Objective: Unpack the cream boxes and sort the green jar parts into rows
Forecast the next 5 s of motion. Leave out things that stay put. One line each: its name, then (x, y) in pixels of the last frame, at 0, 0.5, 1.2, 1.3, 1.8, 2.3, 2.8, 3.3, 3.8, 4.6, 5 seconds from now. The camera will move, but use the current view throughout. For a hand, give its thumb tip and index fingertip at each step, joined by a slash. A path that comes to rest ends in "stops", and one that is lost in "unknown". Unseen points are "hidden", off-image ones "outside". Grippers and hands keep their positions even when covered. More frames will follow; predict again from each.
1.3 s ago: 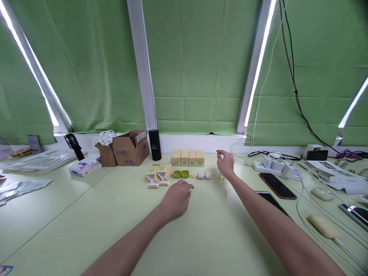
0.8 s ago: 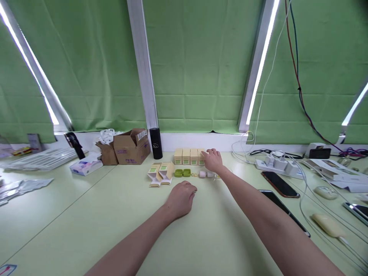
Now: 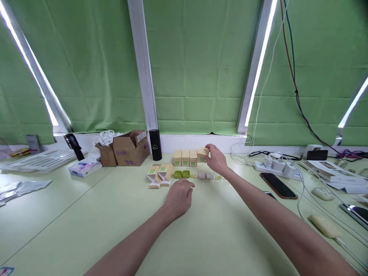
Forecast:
tan cream box with green label: (203, 154) (199, 189) (200, 190) (200, 190) (201, 189) (199, 187) (199, 187) (199, 183) (196, 180) (200, 185) (199, 187)
left hand: (190, 190)/(195, 189) (187, 185)/(192, 182) (188, 185)/(193, 178) (189, 188)/(193, 180) (188, 189)/(192, 182) (189, 192)/(191, 179) (200, 196)/(195, 182) (199, 192)/(194, 180) (190, 187)/(196, 181) (197, 191)/(199, 180) (196, 194)/(201, 183)
right hand: (207, 156)/(206, 149) (205, 193)/(202, 178) (208, 194)/(207, 182) (208, 194)/(206, 183) (210, 187)/(209, 180) (212, 187)/(208, 179) (211, 185)/(207, 181) (209, 183)/(206, 182) (211, 183)/(209, 176) (205, 190)/(206, 176) (205, 191)/(204, 176)

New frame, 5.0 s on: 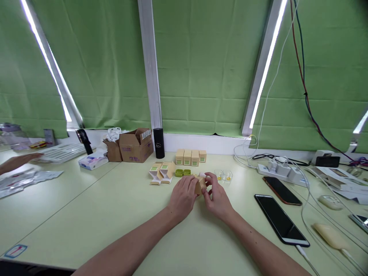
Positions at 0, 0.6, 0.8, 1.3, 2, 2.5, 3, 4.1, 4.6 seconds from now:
tan cream box with green label: (198, 186) (198, 188) (198, 188) (198, 186) (198, 185) (196, 185) (195, 185) (195, 184) (190, 174)
green jar lid with white inner cup: hidden hidden hidden hidden (200, 186) (200, 186) (199, 184) (206, 182) (211, 184)
left hand: (195, 193)/(200, 182) (196, 193)/(201, 186) (198, 193)/(201, 185) (195, 194)/(199, 182) (195, 194)/(201, 178) (195, 193)/(199, 175) (194, 192)/(197, 174) (194, 192)/(198, 174) (190, 181)/(185, 165)
right hand: (204, 190)/(204, 175) (203, 193)/(203, 175) (203, 193)/(203, 176) (209, 185)/(210, 172) (215, 185)/(207, 179) (212, 187)/(205, 181) (208, 194)/(201, 185) (211, 176)/(212, 181) (213, 177)/(214, 182)

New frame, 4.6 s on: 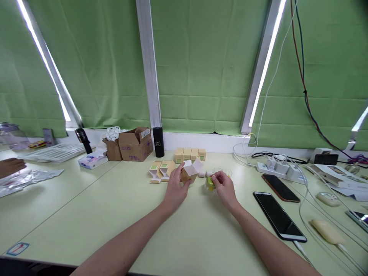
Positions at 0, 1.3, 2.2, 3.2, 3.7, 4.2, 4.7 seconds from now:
tan cream box with green label: (189, 172) (197, 177) (200, 174) (200, 175) (200, 175) (200, 174) (202, 173)
left hand: (189, 179)/(184, 163) (190, 174)/(193, 172) (200, 187)/(195, 169) (198, 188)/(196, 171) (197, 190)/(196, 171) (201, 190)/(196, 171) (199, 187)/(197, 174)
right hand: (212, 175)/(213, 180) (201, 182)/(200, 175) (205, 178)/(206, 172) (203, 180)/(204, 174) (203, 180)/(204, 174) (206, 177)/(205, 173) (207, 176)/(206, 172)

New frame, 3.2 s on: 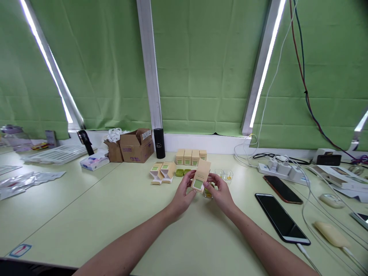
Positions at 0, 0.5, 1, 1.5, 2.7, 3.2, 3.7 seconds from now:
left hand: (199, 190)/(197, 172) (198, 192)/(197, 172) (202, 191)/(197, 172) (200, 189)/(198, 176) (203, 190)/(198, 176) (200, 184)/(197, 177) (198, 182)/(195, 184)

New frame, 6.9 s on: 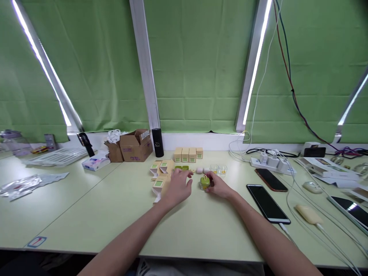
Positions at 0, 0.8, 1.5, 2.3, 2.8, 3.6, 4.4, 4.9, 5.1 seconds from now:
green jar lid with white inner cup: (205, 181) (203, 173) (203, 172) (200, 172) (199, 174) (199, 176) (193, 171) stops
clear outer jar shell: (205, 186) (207, 173) (207, 173) (203, 173) (202, 174) (202, 176) (201, 177) (207, 169) (217, 166)
left hand: (191, 181)/(194, 177) (195, 179)/(198, 169) (196, 178)/(198, 169) (196, 172)/(196, 170) (196, 173)/(195, 172) (195, 174)/(195, 175) (189, 168)/(188, 171) stops
right hand: (206, 191)/(205, 178) (208, 173)/(204, 173) (208, 172)/(205, 172) (201, 178)/(207, 165) (200, 179)/(204, 167) (200, 182)/(200, 169) (202, 182)/(202, 169) (211, 175)/(208, 175) (222, 170)/(219, 170)

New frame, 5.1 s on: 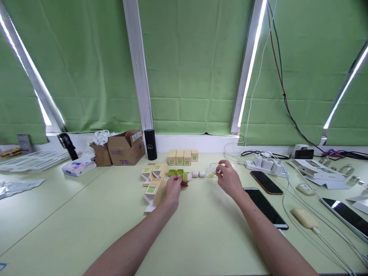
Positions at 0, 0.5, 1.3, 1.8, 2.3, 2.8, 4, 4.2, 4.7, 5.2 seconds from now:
green jar lid with white inner cup: (186, 177) (187, 178) (188, 178) (190, 180) (191, 182) (198, 178) (197, 180) stops
clear outer jar shell: (214, 169) (221, 178) (222, 183) stops
left hand: (184, 174)/(182, 178) (185, 174)/(183, 179) (186, 175)/(184, 179) (188, 178)/(186, 180) (191, 178)/(188, 183) (186, 174)/(184, 181) (196, 180)/(193, 175) (196, 181)/(195, 175) stops
right hand: (219, 174)/(215, 174) (230, 183)/(226, 182) (226, 179)/(224, 173) (201, 185)/(194, 177) (201, 185)/(193, 180) (199, 179)/(199, 177) (196, 184)/(198, 176) (197, 184)/(197, 176) (199, 184)/(194, 178) (199, 184)/(194, 177)

